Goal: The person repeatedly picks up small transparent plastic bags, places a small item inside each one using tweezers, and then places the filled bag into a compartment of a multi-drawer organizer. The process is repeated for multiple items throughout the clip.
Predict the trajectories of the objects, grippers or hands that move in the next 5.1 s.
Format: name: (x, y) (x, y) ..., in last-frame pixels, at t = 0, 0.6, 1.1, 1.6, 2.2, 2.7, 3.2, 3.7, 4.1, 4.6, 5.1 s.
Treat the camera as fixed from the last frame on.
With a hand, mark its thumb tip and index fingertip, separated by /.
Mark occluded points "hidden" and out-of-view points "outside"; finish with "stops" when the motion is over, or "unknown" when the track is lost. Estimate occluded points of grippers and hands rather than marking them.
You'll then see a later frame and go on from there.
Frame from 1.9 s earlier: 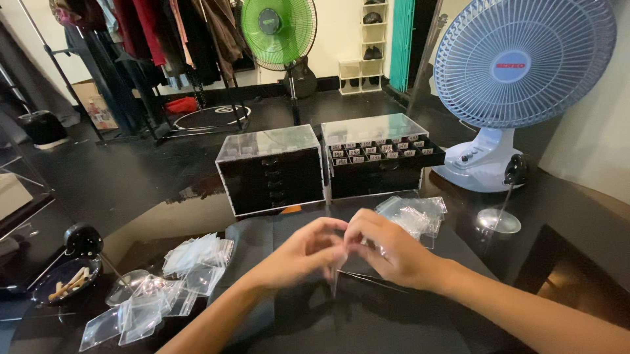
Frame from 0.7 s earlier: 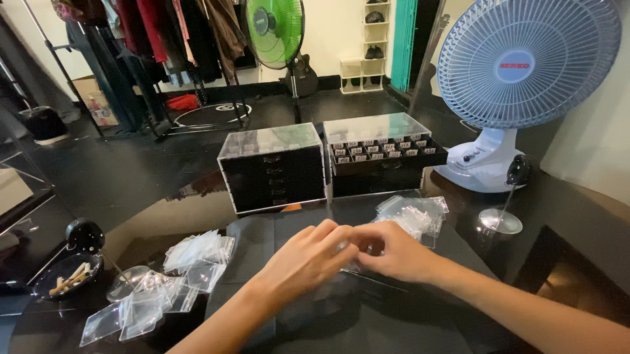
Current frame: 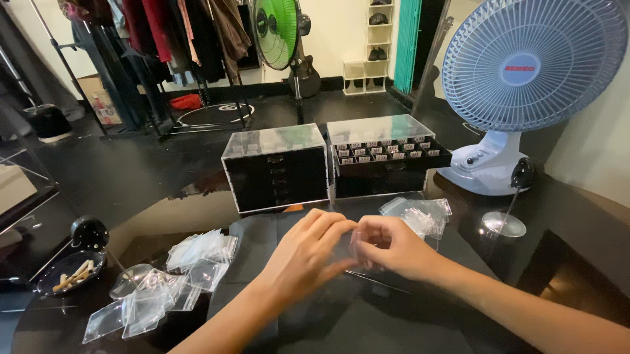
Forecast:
metal tweezers: (377, 282) (357, 277) (397, 177) (375, 200) (355, 227) (426, 132) (424, 141) (425, 140) (385, 178) (374, 198) (370, 291)
small clear plastic bag: (348, 251) (316, 230) (317, 227) (324, 230) (332, 241) (325, 233) (332, 238) (330, 238) (326, 232) (314, 222) (342, 229)
left hand: (363, 263)/(353, 229) (330, 234)/(319, 218) (328, 237)/(319, 215) (338, 239)/(328, 215) (346, 249)/(339, 224) (339, 243)/(329, 219) (345, 251)/(337, 225) (343, 250)/(335, 226) (339, 242)/(329, 218) (331, 227)/(309, 221) (343, 234)/(340, 239)
right hand: (355, 245)/(358, 252) (355, 283)/(364, 275) (409, 168)/(400, 171) (382, 199)/(380, 195) (359, 231)/(360, 230) (438, 125)/(441, 126) (419, 143)/(420, 145) (428, 136)/(431, 141) (393, 173)/(392, 172) (374, 220)/(372, 219) (356, 233)/(356, 239)

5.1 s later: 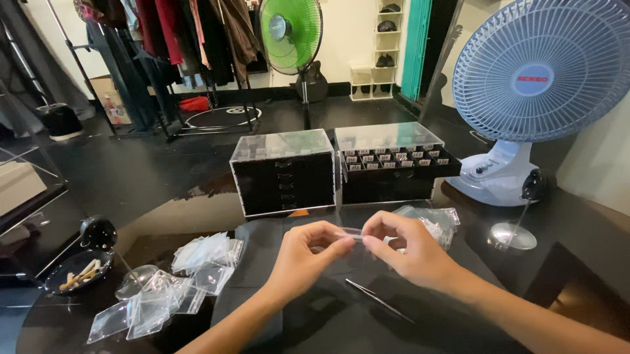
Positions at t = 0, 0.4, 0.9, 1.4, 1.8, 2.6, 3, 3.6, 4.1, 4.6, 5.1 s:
small clear plastic bag: (351, 236) (358, 243) (359, 241) (395, 225) (402, 220) hidden hidden hidden hidden hidden hidden
small clear plastic bag: hidden hidden hidden hidden hidden (197, 249) (207, 228) (361, 266) (350, 266) (358, 262) (356, 257)
left hand: (352, 241)/(349, 246) (357, 246)/(357, 253) (357, 244)/(357, 253) (256, 214)/(244, 222) (205, 248)/(187, 249) (194, 248)/(190, 244) (207, 212)/(202, 215) (355, 253)/(362, 255) (354, 252)/(358, 251) (348, 253)/(358, 253) (358, 263)/(361, 235)
right hand: (366, 240)/(365, 246) (365, 243)/(367, 253) (372, 240)/(373, 247) (397, 224)/(394, 218) (403, 226)/(399, 203) (381, 235)/(376, 230) (380, 235)/(376, 232) (354, 253)/(351, 247) (360, 251)/(359, 260) stops

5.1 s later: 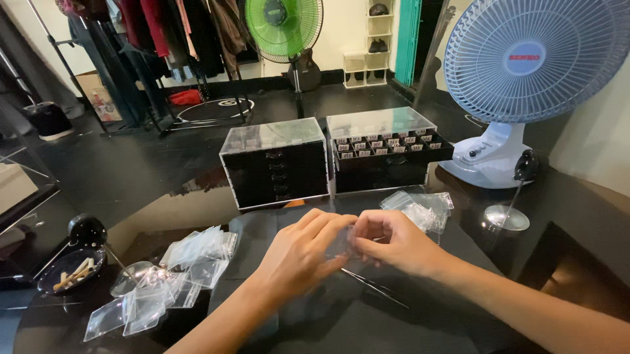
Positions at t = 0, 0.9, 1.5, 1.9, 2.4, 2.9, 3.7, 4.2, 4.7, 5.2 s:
metal tweezers: (374, 287) (362, 267) (428, 124) (422, 133) (425, 131) (362, 195) (375, 267) stops
small clear plastic bag: (348, 246) (310, 221) (317, 228) (318, 231) (318, 226) (328, 229) (334, 243) (343, 234) (344, 235) (350, 234)
left hand: (350, 252)/(352, 224) (325, 227)/(315, 208) (330, 239)/(324, 218) (332, 241)/(326, 220) (328, 236)/(325, 214) (350, 244)/(336, 220) (347, 250)/(330, 237) (348, 239)/(344, 234) (348, 239)/(343, 241) (345, 235)/(347, 233)
right hand: (349, 241)/(356, 248) (360, 267)/(364, 269) (425, 126)/(433, 120) (416, 136)/(424, 137) (428, 124)/(438, 128) (368, 187)/(376, 188) (349, 242)/(346, 236) (352, 237)/(354, 237) stops

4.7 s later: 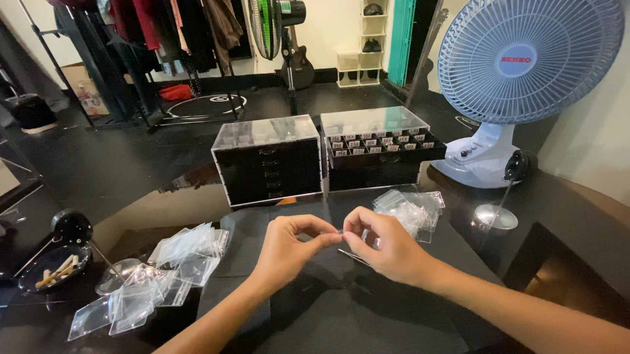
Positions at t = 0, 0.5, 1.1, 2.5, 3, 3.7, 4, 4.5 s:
small clear plastic bag: (339, 234) (344, 233) (343, 230) (378, 216) hidden hidden hidden hidden
small clear plastic bag: hidden hidden hidden (189, 242) (325, 233) (335, 254) (335, 266) (339, 245)
left hand: (342, 238)/(337, 239) (339, 234)/(341, 231) (340, 233)/(341, 230) (187, 251)/(185, 241) (316, 227)/(316, 210) (338, 239)/(337, 238) (339, 250)/(336, 249) (348, 267)/(339, 221)
right hand: (346, 235)/(348, 240) (348, 238)/(348, 237) (348, 231)/(349, 232) (376, 225)/(368, 205) (345, 241)/(333, 228) (340, 243)/(342, 252) (338, 251)/(344, 259) (341, 245)/(346, 248)

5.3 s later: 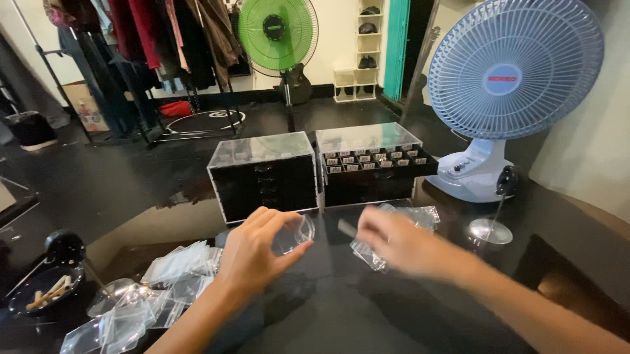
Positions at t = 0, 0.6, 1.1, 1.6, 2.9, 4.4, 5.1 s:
metal tweezers: (362, 237) (410, 151) (413, 150) (414, 153) (364, 258) (360, 294) (360, 294)
small clear plastic bag: (294, 234) (302, 244) (308, 247) (309, 249) (311, 250) (331, 253) (335, 252)
left hand: (309, 242)/(299, 224) (317, 255)/(309, 234) (322, 258)/(313, 239) (322, 260)/(315, 240) (314, 239)/(309, 237) (333, 256)/(329, 261) (325, 256)/(325, 257)
right hand: (359, 240)/(363, 248) (408, 150)/(417, 151) (413, 146)/(422, 149) (413, 146)/(424, 153) (347, 249)/(350, 256) (339, 253)/(341, 257) (344, 249)/(345, 249)

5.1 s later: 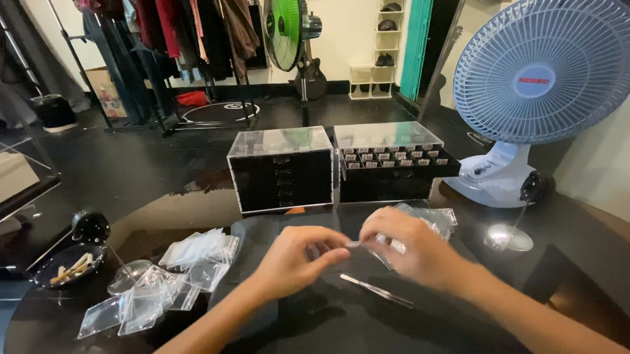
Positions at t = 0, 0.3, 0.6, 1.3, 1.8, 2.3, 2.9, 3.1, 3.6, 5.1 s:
small clear plastic bag: (356, 246) (399, 218) (402, 217) hidden hidden hidden hidden hidden hidden hidden
small clear plastic bag: hidden hidden hidden hidden hidden (196, 240) (198, 232) (199, 219) (359, 257) (359, 273)
left hand: (346, 249)/(346, 250) (273, 222)/(270, 221) (186, 252)/(192, 238) (190, 244)/(190, 236) (190, 239)/(189, 222) (200, 240)/(198, 237) (203, 229)/(198, 227) (193, 216)/(198, 211) (360, 258)/(362, 257) (344, 258)/(366, 260)
right hand: (366, 244)/(367, 244) (406, 219)/(402, 215) (416, 220)/(414, 214) (387, 237)/(388, 235) (385, 239)/(385, 237) (386, 241)/(379, 231) (388, 237)/(373, 216) (387, 239)/(371, 218) (360, 254)/(353, 248) (355, 257)/(367, 270)

